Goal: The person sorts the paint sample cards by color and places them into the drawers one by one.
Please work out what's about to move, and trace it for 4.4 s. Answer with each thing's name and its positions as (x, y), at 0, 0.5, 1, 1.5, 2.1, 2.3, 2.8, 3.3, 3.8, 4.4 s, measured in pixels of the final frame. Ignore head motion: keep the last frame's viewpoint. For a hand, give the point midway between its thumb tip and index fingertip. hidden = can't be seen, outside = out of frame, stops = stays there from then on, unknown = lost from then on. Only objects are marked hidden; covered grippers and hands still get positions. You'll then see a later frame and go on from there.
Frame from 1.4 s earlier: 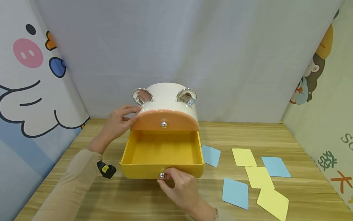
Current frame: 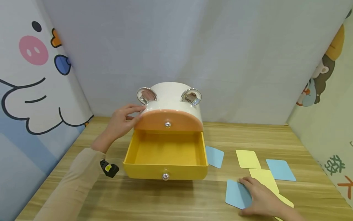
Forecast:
blue paint sample card: (238, 195) (238, 196) (240, 182) (236, 151) (203, 142) (193, 144) (184, 150) (182, 160) stops
right hand: (232, 190) (232, 191) (234, 179) (231, 149) (200, 140) (191, 142) (184, 147) (193, 139) (212, 140) (211, 155)

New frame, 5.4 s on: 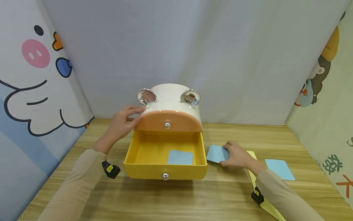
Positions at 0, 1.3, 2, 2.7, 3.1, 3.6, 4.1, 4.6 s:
blue paint sample card: (218, 154) (210, 141) (166, 148) (152, 157) stops
right hand: (216, 152) (211, 139) (169, 146) (157, 148) (167, 145) (214, 136) (255, 147) (272, 164)

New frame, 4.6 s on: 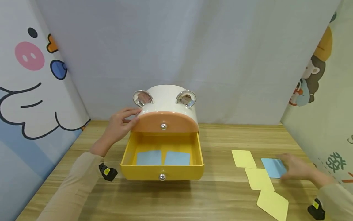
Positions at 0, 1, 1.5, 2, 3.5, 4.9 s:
blue paint sample card: (274, 168) (273, 168) (274, 165) (275, 150) (173, 150) (163, 160)
right hand: (269, 165) (266, 164) (273, 157) (276, 141) (181, 138) (171, 156)

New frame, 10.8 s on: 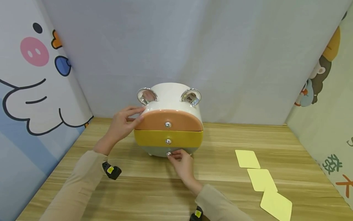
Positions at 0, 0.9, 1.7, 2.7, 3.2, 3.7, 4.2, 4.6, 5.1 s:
left hand: (144, 113) (144, 113) (144, 113) (146, 116) (146, 119) (146, 120) (142, 125) stops

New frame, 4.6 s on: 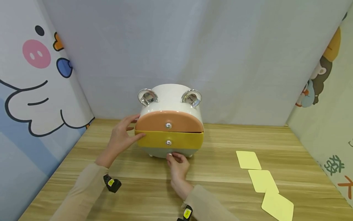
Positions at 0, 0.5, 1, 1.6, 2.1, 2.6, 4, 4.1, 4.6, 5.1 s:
gray-green drawer with silver knob: (169, 153) (169, 154) (169, 158) (169, 164) (168, 168) stops
right hand: (168, 151) (167, 153) (167, 160) (167, 167) (166, 173) (168, 177) (241, 154) (242, 154) (242, 157) (244, 152)

